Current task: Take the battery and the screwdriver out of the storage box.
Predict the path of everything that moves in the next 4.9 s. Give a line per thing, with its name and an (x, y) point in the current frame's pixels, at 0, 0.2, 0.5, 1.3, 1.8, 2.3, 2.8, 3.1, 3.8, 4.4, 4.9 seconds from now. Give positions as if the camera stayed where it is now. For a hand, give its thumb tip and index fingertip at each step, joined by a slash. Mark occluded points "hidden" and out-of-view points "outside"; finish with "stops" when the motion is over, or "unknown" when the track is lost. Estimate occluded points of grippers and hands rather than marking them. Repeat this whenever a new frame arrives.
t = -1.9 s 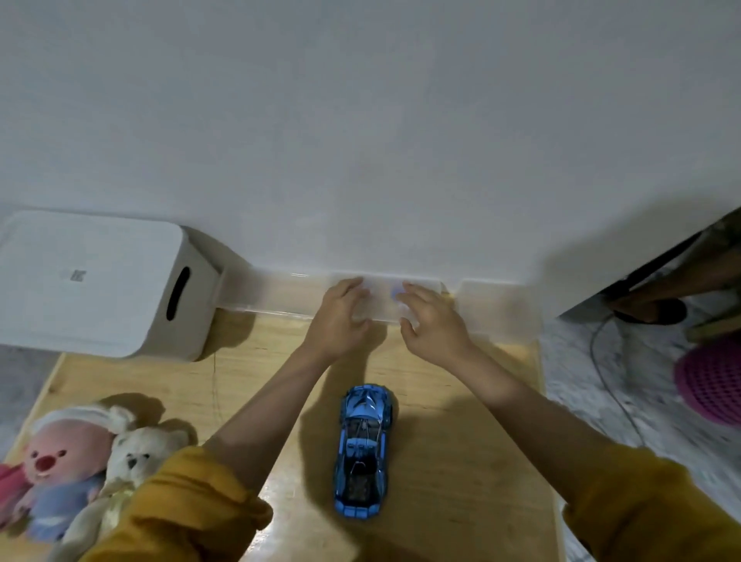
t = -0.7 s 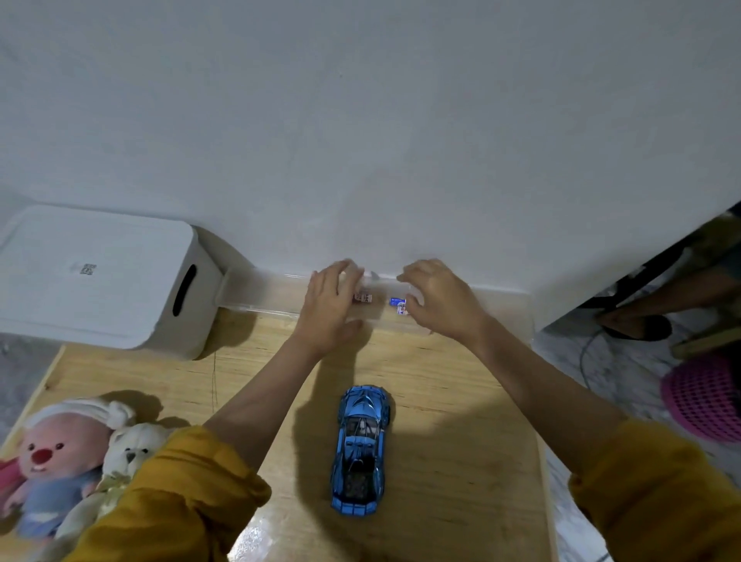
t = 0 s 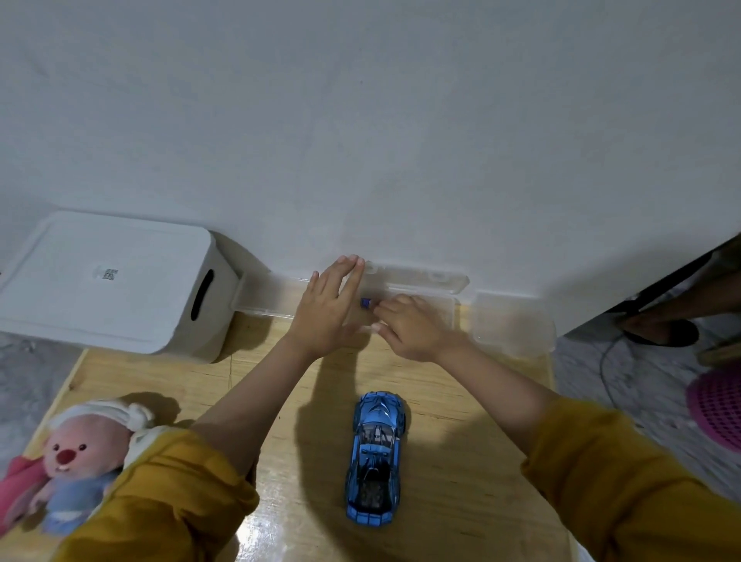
bunch of blue and white batteries: (367, 304) (378, 305) (394, 308) (406, 317) (413, 323) (430, 381) (430, 388) (444, 387) stops
left hand: (367, 330)/(357, 268) (358, 332)/(357, 268) (359, 334)/(357, 268) (358, 334)/(356, 267) (359, 334)/(356, 268) (360, 335)/(354, 271) (360, 333)/(355, 271) (359, 333)/(354, 273) (364, 334)/(362, 312) (360, 334)/(367, 309) (292, 316)/(276, 277)
right hand: (374, 323)/(374, 312) (386, 324)/(396, 311) (387, 328)/(392, 307) (383, 332)/(407, 323) (385, 319)/(419, 332) (407, 371)/(420, 363) (408, 383)/(425, 368) (418, 356)/(428, 340) (423, 326)/(412, 307) (426, 330)/(414, 314) (332, 322)/(330, 295)

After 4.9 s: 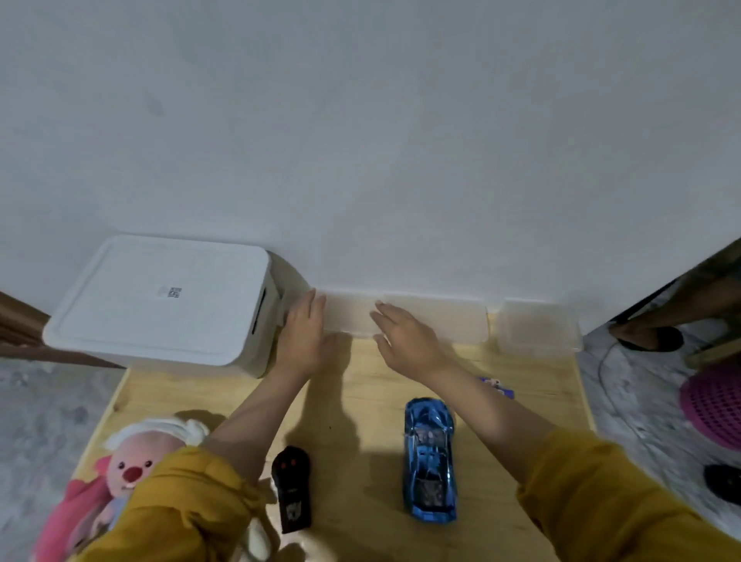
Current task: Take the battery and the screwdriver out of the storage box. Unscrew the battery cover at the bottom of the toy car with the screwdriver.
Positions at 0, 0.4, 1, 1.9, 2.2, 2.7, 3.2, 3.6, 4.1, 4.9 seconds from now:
small black screwdriver: hidden hidden hidden hidden hidden hidden (346, 333) (352, 327) (348, 318) (414, 368)
long clear plastic box: (343, 314) (343, 314) (320, 307) (321, 307) (321, 306) (326, 300) (325, 298) (324, 300) (325, 299) (333, 320)
left hand: (336, 328)/(319, 291) (325, 329)/(307, 294) (323, 328)/(306, 294) (323, 325)/(296, 269) (322, 324)/(291, 264) (326, 324)/(297, 261) (327, 327)/(298, 259) (327, 329)/(297, 260) (325, 328)/(297, 259) (346, 355)/(323, 303)
right hand: (379, 332)/(373, 307) (347, 330)/(344, 302) (356, 326)/(354, 321) (349, 288)/(363, 282) (351, 305)/(358, 305) (354, 303)/(350, 294) (352, 333)/(352, 310) (355, 318)/(352, 308) (361, 309)/(347, 314) (421, 382)/(418, 369)

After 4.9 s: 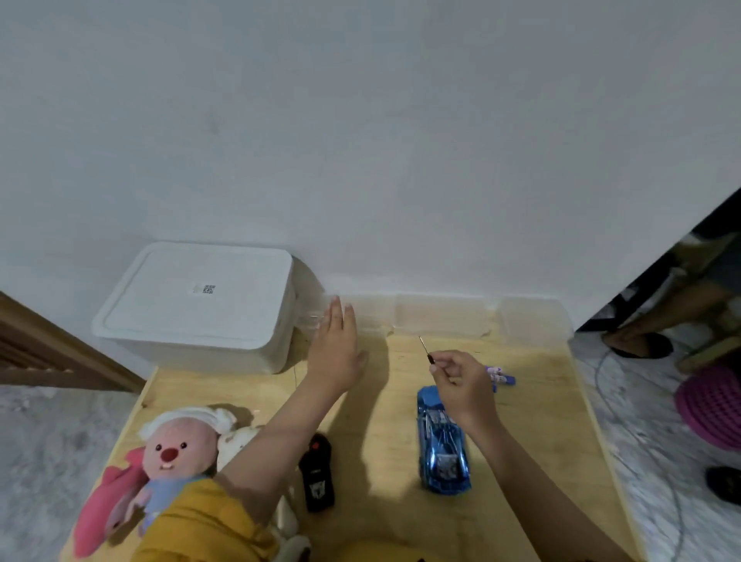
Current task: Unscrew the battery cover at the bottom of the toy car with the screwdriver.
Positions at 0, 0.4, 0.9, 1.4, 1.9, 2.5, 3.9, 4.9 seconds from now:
blue toy car: (442, 443) (445, 438) (446, 424) (468, 414) (444, 406) (437, 379) (466, 374) (465, 406)
small black screwdriver: (428, 353) (492, 409) (512, 432) hidden hidden (511, 355) (535, 349) (515, 361)
black battery cover: hidden hidden hidden hidden (452, 406) (440, 378) (473, 376) (471, 408)
left hand: (365, 345)/(344, 299) (465, 443)/(431, 391) (476, 447)/(444, 397) (485, 435)/(462, 374) (458, 413)/(439, 366) (455, 400)/(424, 357) (491, 400)/(457, 352) (490, 432)/(448, 379)
right hand: (435, 366)/(432, 355) (490, 420)/(491, 409) (509, 443)/(509, 450) (484, 406)/(474, 397) (493, 393)/(482, 398) (496, 366)/(499, 378) (530, 343)/(524, 339) (495, 353)/(524, 338)

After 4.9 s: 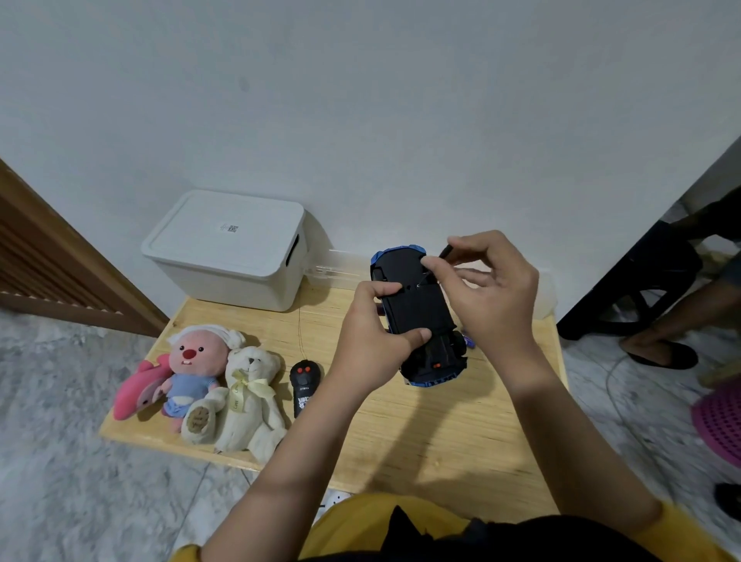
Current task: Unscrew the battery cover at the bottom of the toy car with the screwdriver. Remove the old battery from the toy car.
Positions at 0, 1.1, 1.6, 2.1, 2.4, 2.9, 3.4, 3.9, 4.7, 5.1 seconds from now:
blue toy car: (417, 315) (410, 325) (413, 325) (413, 324) (410, 325) (401, 323) (399, 337) (397, 360) stops
small black screwdriver: (441, 257) (437, 268) (442, 269) (437, 272) (436, 272) (421, 282) (442, 326) (472, 379) hidden hidden
black battery cover: (417, 309) (409, 322) (413, 320) (413, 319) (409, 320) (400, 318) (399, 331) (398, 354) (406, 355) (408, 358)
left hand: (429, 329)/(401, 286) (419, 339)/(393, 299) (421, 338)/(396, 299) (421, 336)/(396, 299) (418, 336)/(392, 300) (407, 334)/(384, 299) (403, 345)/(385, 313) (400, 366)/(386, 336) (408, 369)/(399, 338) (405, 381)/(396, 337)
right hand: (431, 256)/(450, 241) (433, 269)/(446, 252) (441, 269)/(451, 253) (436, 275)/(441, 258) (433, 276)/(444, 258) (435, 276)/(435, 260) (454, 334)/(447, 327) (475, 389)/(470, 388) (418, 355)/(420, 337) (422, 357)/(426, 348)

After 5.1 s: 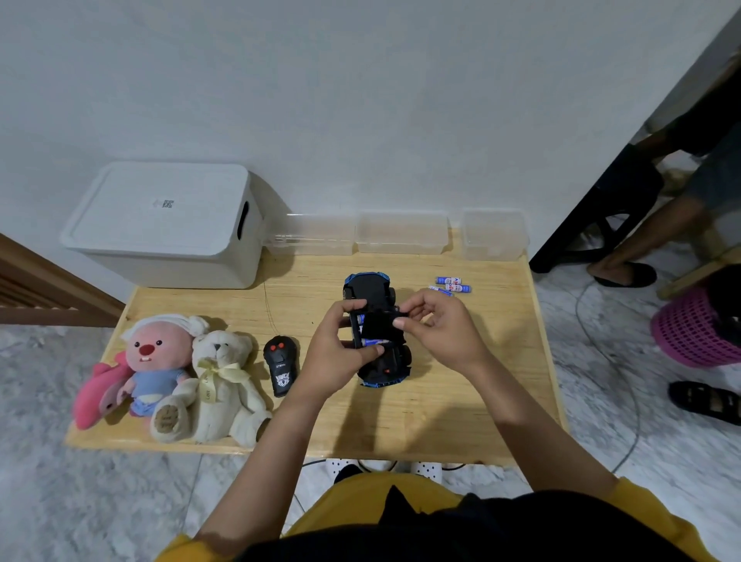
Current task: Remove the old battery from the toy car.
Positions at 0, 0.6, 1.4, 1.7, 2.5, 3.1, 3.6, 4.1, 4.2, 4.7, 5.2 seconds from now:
blue toy car: (375, 329) (374, 329) (387, 320) (385, 317) (376, 315) (366, 317) (364, 307) (366, 308) (366, 305) (361, 303) (359, 296)
black battery cover: (381, 324) (471, 378) stops
bunch of blue and white batteries: (368, 338) (374, 330) (391, 320) (390, 317) (382, 315) (369, 322) (371, 312) (379, 309) (377, 306) (376, 304) (376, 299)
left hand: (382, 347)/(368, 303) (370, 350)/(368, 297) (392, 341)/(384, 290) (393, 339)/(383, 286) (387, 340)/(374, 285) (378, 340)/(355, 286) (382, 346)/(355, 282) (385, 347)/(358, 283) (383, 344)/(357, 281) stops
right hand: (396, 321)/(400, 311) (479, 365)/(476, 362) (409, 315)/(402, 308) (408, 313)/(402, 305) (399, 317)/(393, 303) (414, 300)/(408, 288) (399, 320)/(384, 310) (375, 300)/(390, 301) (392, 292)/(398, 291) (373, 302)/(384, 303) (360, 302)/(382, 292)

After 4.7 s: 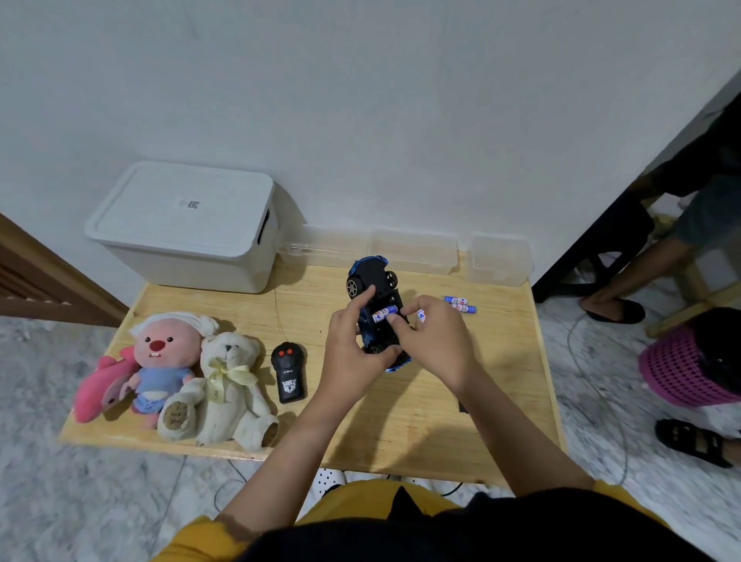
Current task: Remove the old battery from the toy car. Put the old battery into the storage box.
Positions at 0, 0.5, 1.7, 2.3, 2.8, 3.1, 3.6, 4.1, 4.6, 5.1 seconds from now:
blue toy car: (377, 313) (376, 305) (377, 320) (372, 362) (369, 360) (367, 341) stops
bunch of blue and white batteries: (393, 314) (393, 310) (390, 325) (428, 349) (430, 356) (472, 318) (541, 278) (531, 280) (530, 282) (546, 263)
left hand: (400, 349)/(376, 287) (398, 348)/(378, 286) (393, 359)/(376, 295) (372, 392)/(371, 335) (372, 378)/(363, 329) (402, 327)/(383, 290) (492, 282)/(480, 250) (486, 278)/(485, 254) (494, 274)/(486, 259) (488, 274)/(488, 238)
right hand: (390, 313)/(400, 315) (378, 311)/(398, 304) (382, 327)/(372, 317) (435, 326)/(418, 331) (425, 313)/(415, 331) (449, 296)/(447, 300) (522, 272)/(529, 248) (516, 276)/(513, 255) (518, 278)/(514, 256) (527, 256)/(528, 243)

